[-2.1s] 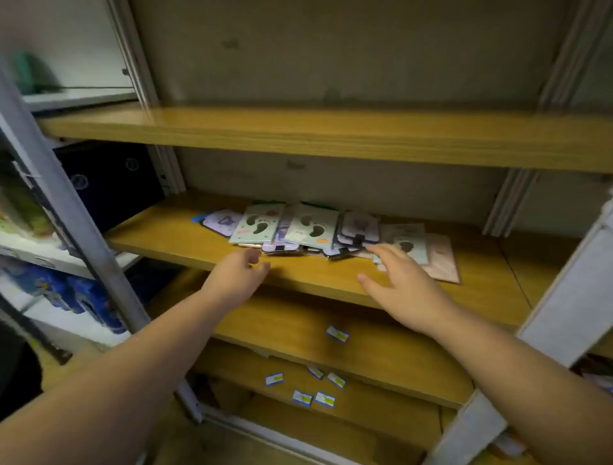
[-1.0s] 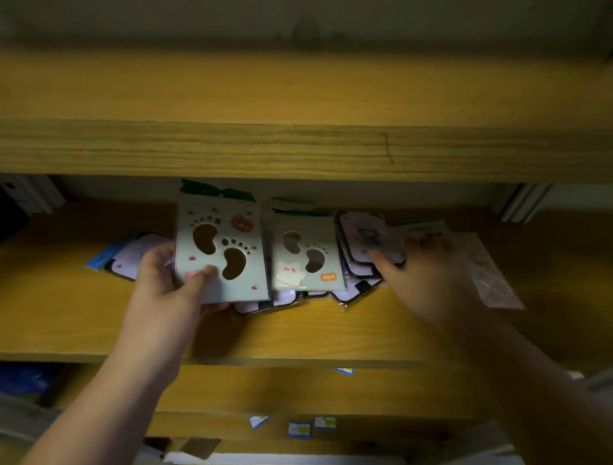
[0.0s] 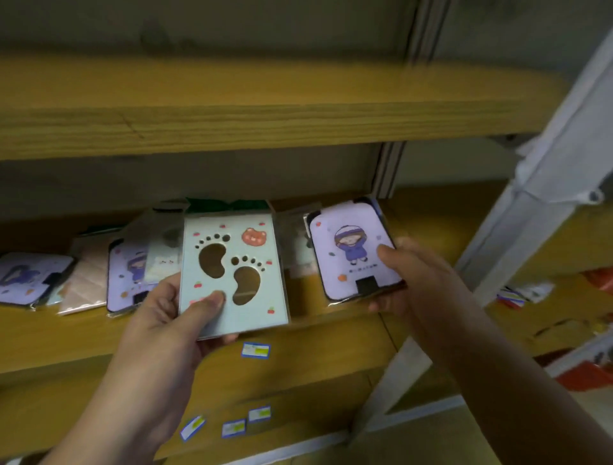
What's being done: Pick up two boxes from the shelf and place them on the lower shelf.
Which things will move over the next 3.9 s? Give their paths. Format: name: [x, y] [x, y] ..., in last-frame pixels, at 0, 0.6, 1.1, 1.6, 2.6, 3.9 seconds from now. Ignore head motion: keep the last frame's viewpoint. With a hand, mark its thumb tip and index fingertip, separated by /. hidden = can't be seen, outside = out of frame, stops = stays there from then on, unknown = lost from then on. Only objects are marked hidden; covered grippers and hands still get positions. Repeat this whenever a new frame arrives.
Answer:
green footprint packet with red bear: [233, 269] outside outside [595, 219] [565, 221] [565, 221]
purple cartoon girl case: [352, 249] outside outside outside outside hidden
left hand: [217, 297]/[220, 272] outside/[601, 413] outside [610, 226]/[596, 210] outside/[600, 223] outside/[590, 320]
right hand: [374, 251]/[365, 255] outside outside outside outside outside

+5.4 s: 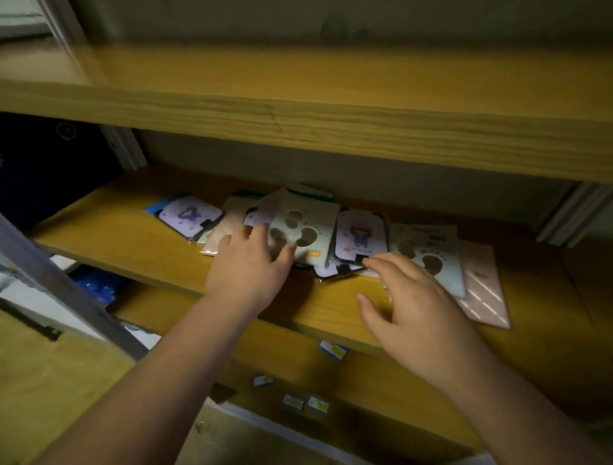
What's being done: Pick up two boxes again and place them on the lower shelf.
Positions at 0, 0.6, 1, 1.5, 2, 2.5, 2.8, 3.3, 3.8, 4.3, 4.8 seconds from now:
green footprint packet with orange label: [303, 228] [289, 225] [288, 225] [281, 224] [352, 263] outside outside outside outside outside outside
purple cartoon girl case: [360, 236] [360, 236] [360, 236] [351, 237] [475, 277] hidden hidden hidden outside outside outside
left hand: [293, 241]/[268, 230] [281, 225]/[270, 211] [274, 236]/[266, 220] [264, 233]/[256, 217] [333, 275]/[326, 258] outside unknown
right hand: [359, 295]/[361, 256] [361, 285]/[369, 254] [352, 245]/[394, 242] [348, 241]/[360, 236] [508, 295]/[504, 282] unknown

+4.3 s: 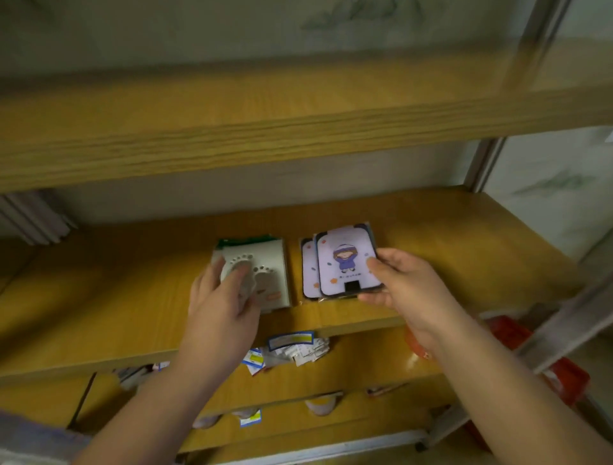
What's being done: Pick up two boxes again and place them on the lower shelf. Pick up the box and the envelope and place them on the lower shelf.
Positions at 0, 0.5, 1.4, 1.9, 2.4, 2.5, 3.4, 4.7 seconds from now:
purple cartoon girl case: [347, 260] [327, 264] [312, 278] hidden hidden hidden hidden hidden
left hand: [251, 296]/[249, 258] [259, 313]/[257, 280] [119, 395]/[90, 335] outside outside outside outside outside
right hand: [368, 261]/[366, 250] [336, 259]/[343, 257] [210, 351]/[200, 311] outside outside outside outside outside

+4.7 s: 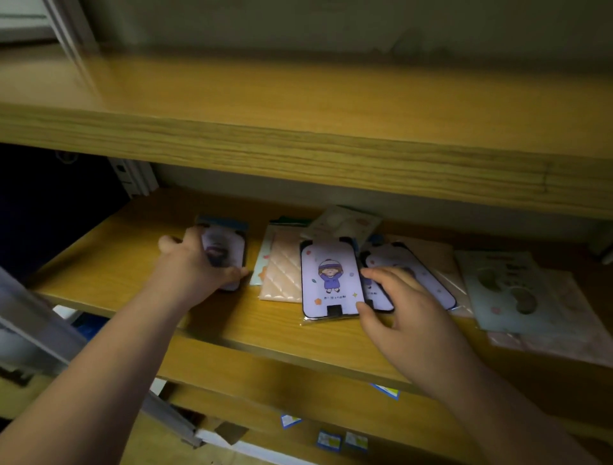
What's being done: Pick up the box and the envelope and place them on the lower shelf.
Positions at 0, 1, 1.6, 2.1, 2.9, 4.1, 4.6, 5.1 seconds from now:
purple cartoon girl case: [222, 251] [251, 276] [253, 277] [283, 272] outside outside outside outside
green footprint packet with red bear: [342, 225] [334, 223] [334, 221] [377, 220] outside hidden outside outside
left hand: [246, 272]/[202, 232] [248, 266]/[226, 244] [250, 265]/[226, 244] [278, 261]/[264, 246] [557, 450]/[540, 390] outside outside outside
right hand: [359, 305]/[359, 264] [339, 223]/[368, 225] [332, 221]/[359, 222] [404, 207]/[400, 210] outside unknown

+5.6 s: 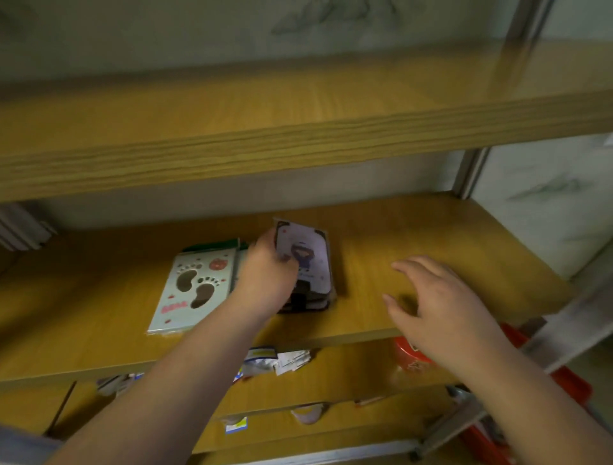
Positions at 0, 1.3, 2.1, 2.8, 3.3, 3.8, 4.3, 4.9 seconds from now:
purple cartoon girl case: [303, 259] [297, 270] stops
left hand: [287, 258]/[299, 240] outside outside outside outside outside outside outside
right hand: [384, 295]/[391, 259] [105, 361]/[110, 320] outside outside outside outside outside outside

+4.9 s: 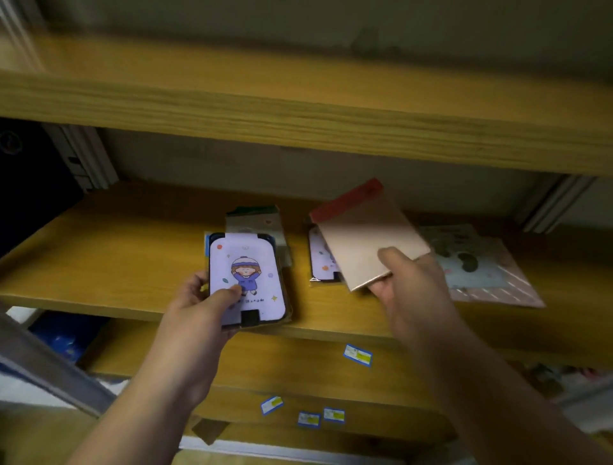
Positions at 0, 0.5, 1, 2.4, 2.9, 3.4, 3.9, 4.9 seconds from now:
purple cartoon girl case: [246, 279] [401, 306] outside outside outside outside outside outside
pink quilted envelope packet: [370, 235] [549, 310] outside outside outside outside outside hidden
left hand: [238, 287]/[231, 268] [410, 326]/[409, 295] outside outside outside outside outside outside
right hand: [377, 250]/[387, 236] [612, 354]/[587, 339] outside outside outside outside outside outside

